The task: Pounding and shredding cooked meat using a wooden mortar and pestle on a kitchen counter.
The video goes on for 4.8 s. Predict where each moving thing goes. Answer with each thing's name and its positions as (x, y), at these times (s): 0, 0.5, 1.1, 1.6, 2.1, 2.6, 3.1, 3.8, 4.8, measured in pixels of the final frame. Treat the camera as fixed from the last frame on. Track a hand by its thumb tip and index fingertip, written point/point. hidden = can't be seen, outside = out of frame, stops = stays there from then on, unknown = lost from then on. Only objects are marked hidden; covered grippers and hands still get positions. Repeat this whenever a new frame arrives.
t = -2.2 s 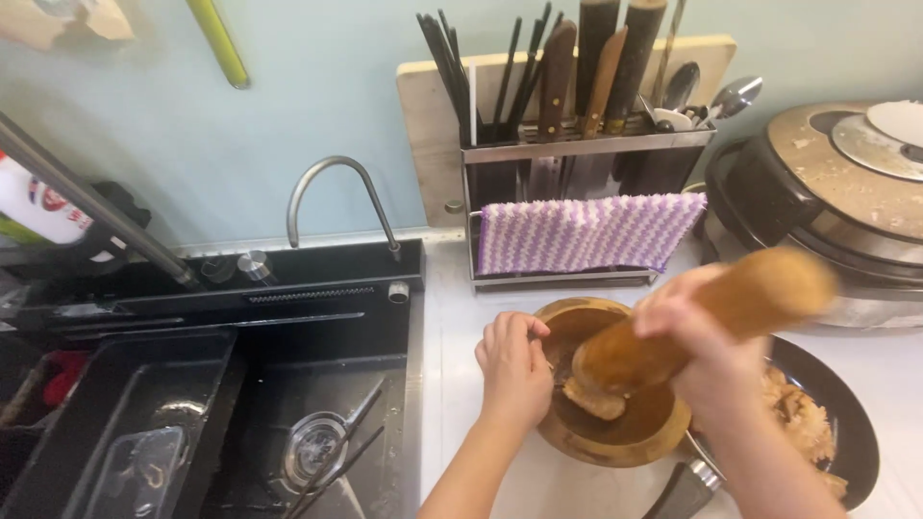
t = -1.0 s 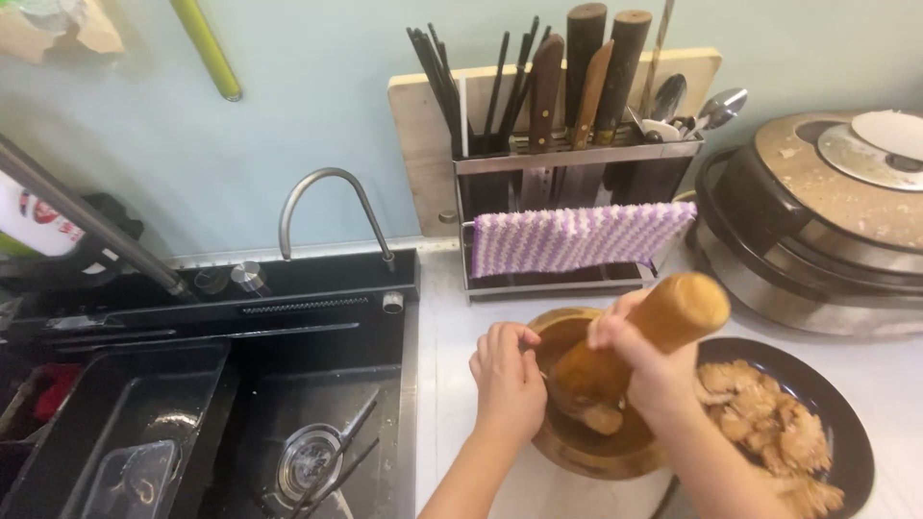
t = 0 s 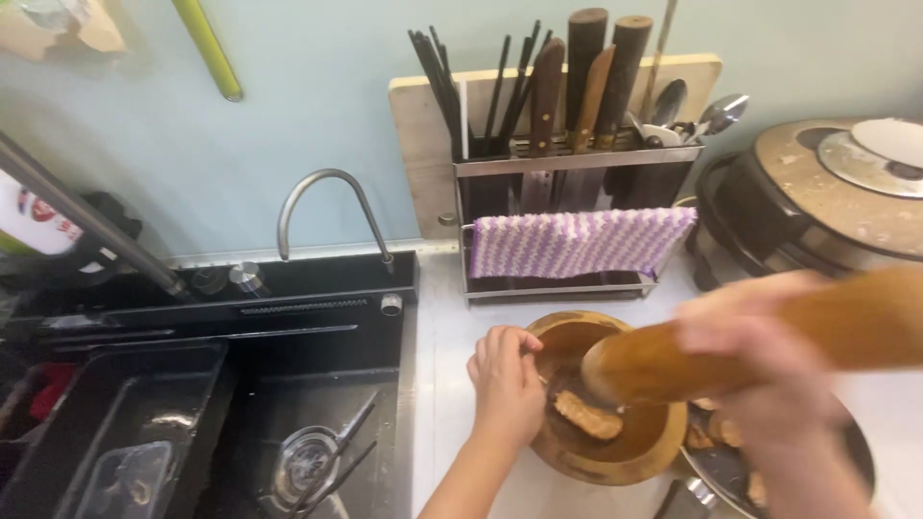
wooden pestle: (764, 339) (769, 332) (793, 306) (710, 309) (776, 297) (781, 298) (723, 327) (755, 299) (688, 334)
long piece of cooked meat: (587, 415) (591, 418) (591, 393) (581, 402) stops
left hand: (524, 360)/(538, 349) (576, 388)/(566, 385) (580, 374)/(570, 355) (519, 354)/(534, 332) (522, 353)/(533, 330) (520, 354)/(531, 330) (525, 353)/(533, 331) (516, 352)/(528, 331) (516, 354)/(526, 332)
right hand: (730, 329)/(738, 334) (762, 311)/(765, 321) (778, 258)/(812, 266) (678, 300)/(688, 286) (779, 281)/(788, 271) (786, 278)/(792, 276) (675, 325)/(679, 316) (727, 288)/(738, 283) (653, 327)/(707, 267)

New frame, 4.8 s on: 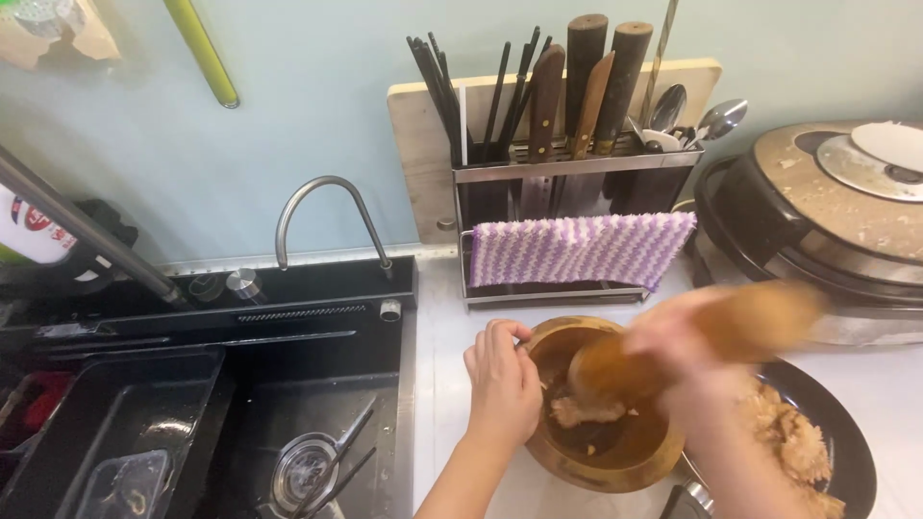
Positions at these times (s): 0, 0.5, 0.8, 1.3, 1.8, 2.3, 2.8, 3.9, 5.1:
wooden pestle: (695, 342) (675, 365) (798, 352) (665, 359) (655, 354) (691, 351) (757, 321) (658, 365) (731, 351)
right hand: (660, 335)/(715, 274) (646, 354)/(659, 343) (780, 333)/(798, 320) (628, 353)/(621, 365) (621, 343)/(639, 327) (642, 347)/(666, 339) (732, 304)/(748, 299) (625, 348)/(649, 328) (675, 350)/(701, 332)

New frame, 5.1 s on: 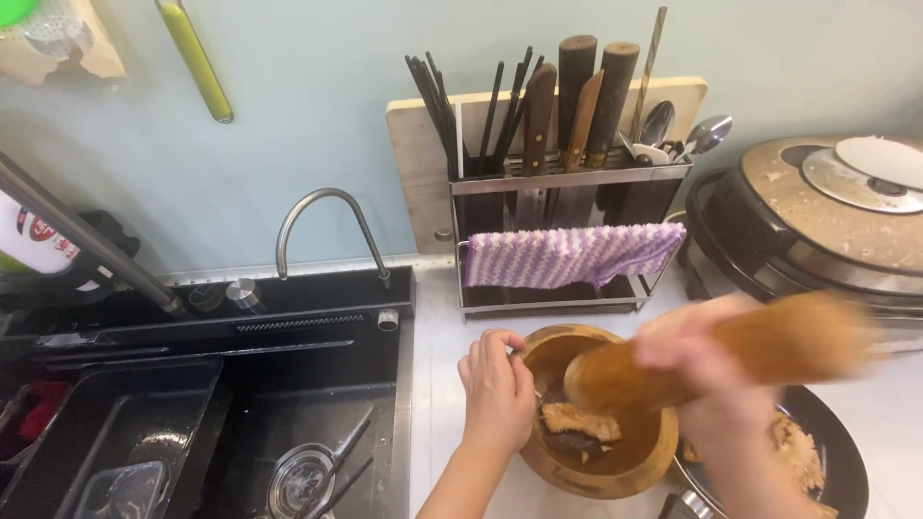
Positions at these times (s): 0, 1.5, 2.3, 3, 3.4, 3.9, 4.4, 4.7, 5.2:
wooden pestle: (718, 356) (681, 338) (659, 369) (859, 381) outside outside outside outside outside
long piece of cooked meat: (580, 422) (580, 422) (580, 422) (604, 422) (603, 401) (736, 412) (736, 397) stops
left hand: (513, 368)/(522, 345) (512, 368)/(523, 345) (530, 365)/(540, 346) (567, 411)/(559, 395) (591, 387)/(581, 391) (723, 416)/(705, 404) (789, 438)/(730, 424) (741, 426)/(769, 419) (765, 433)/(741, 409)
right hand: (666, 355)/(689, 338) (637, 325)/(649, 321) (620, 361)/(636, 347) outside outside outside outside outside outside

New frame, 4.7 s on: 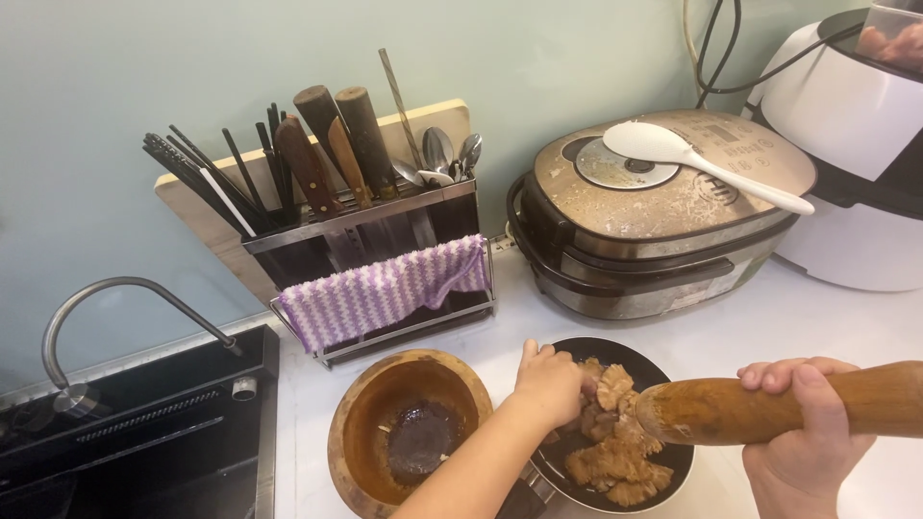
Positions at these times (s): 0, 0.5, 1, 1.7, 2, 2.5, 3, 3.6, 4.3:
wooden pestle: (793, 405) (772, 398) (535, 325) (347, 370) (392, 422) (394, 407) (387, 366) (370, 397) (393, 387)
rounded chunk of cooked meat: (584, 392) (562, 405) (348, 494) outside stops
left hand: (563, 413)/(587, 398) (562, 421)/(544, 401) (406, 443)/(398, 404) (339, 421)/(344, 398) (341, 426)/(348, 404) stops
right hand: (801, 373)/(810, 375) (783, 360)/(790, 365) (517, 315)/(540, 285) (316, 366)/(320, 345) (367, 414)/(381, 391) (363, 409)/(374, 387) (368, 356)/(365, 350) (352, 389)/(355, 385) (366, 391)/(372, 368)

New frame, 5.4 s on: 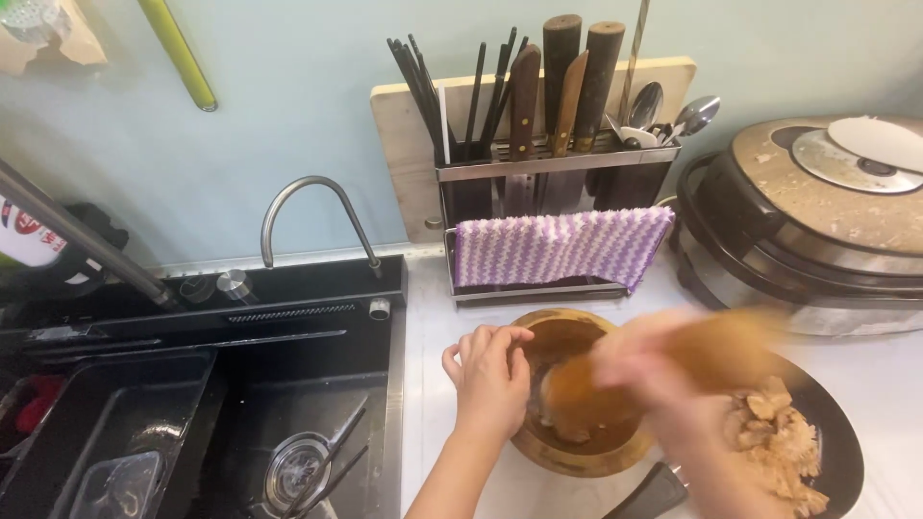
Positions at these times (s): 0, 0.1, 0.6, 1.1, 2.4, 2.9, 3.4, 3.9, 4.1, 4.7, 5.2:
wooden pestle: (663, 369) (627, 367) (653, 330) (694, 309) (680, 313) (733, 317) (810, 328) (912, 357) outside (626, 344) (617, 332)
rounded chunk of cooked meat: (571, 430) (571, 430) (571, 430) (571, 430) (571, 430) (571, 430) (589, 414) (607, 417) (609, 363) (589, 390) (575, 408)
left hand: (516, 355)/(529, 340) (515, 357)/(528, 341) (513, 354)/(528, 342) (508, 353)/(529, 342) (508, 355)/(528, 342) (512, 356)/(528, 344) (569, 386)/(546, 371) (597, 413)/(552, 389) (583, 374)/(580, 369) (516, 361)/(529, 354) (522, 363)/(534, 356)
right hand: (613, 364)/(618, 364) (589, 357)/(608, 347) (613, 317)/(632, 308) (648, 301)/(662, 289) (637, 308)/(651, 295) (689, 313)/(696, 309) (826, 298)/(840, 307) outside outside (593, 331)/(605, 319) (581, 327)/(596, 304)

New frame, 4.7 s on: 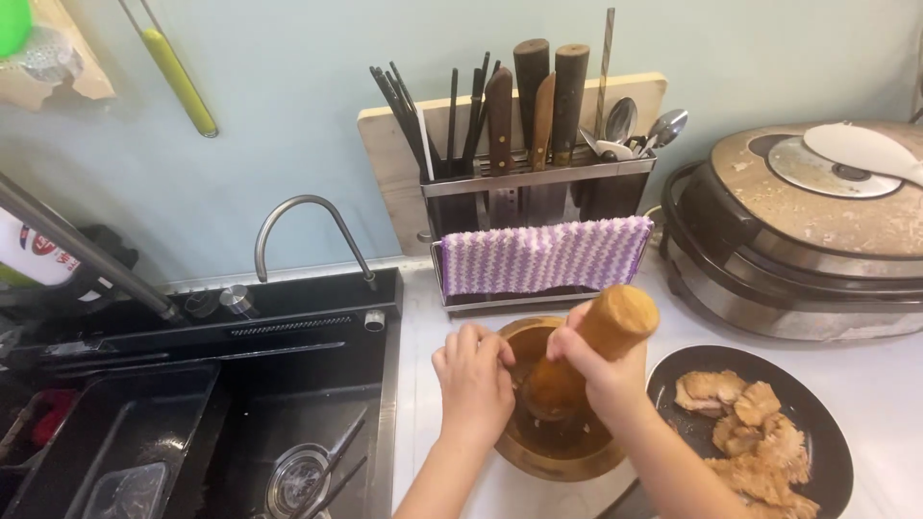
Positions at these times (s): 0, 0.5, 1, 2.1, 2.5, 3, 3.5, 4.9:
wooden pestle: (591, 350) (581, 339) (635, 341) outside outside (860, 351) (605, 349) (628, 334)
rounded chunk of cooked meat: (561, 394) (552, 415) (555, 411) (659, 432) (691, 438) (691, 438) hidden hidden
left hand: (495, 369)/(507, 362) (501, 371)/(512, 364) (529, 383)/(527, 373) (695, 404)/(682, 395) (693, 412)/(677, 381) (556, 414)/(541, 378) (506, 376)/(516, 363) (501, 362)/(514, 351)
right hand: (560, 339)/(572, 327) (547, 335)/(561, 313) (601, 324)/(611, 317) outside outside (846, 311)/(891, 298) (569, 335)/(588, 320) (586, 333)/(606, 316)

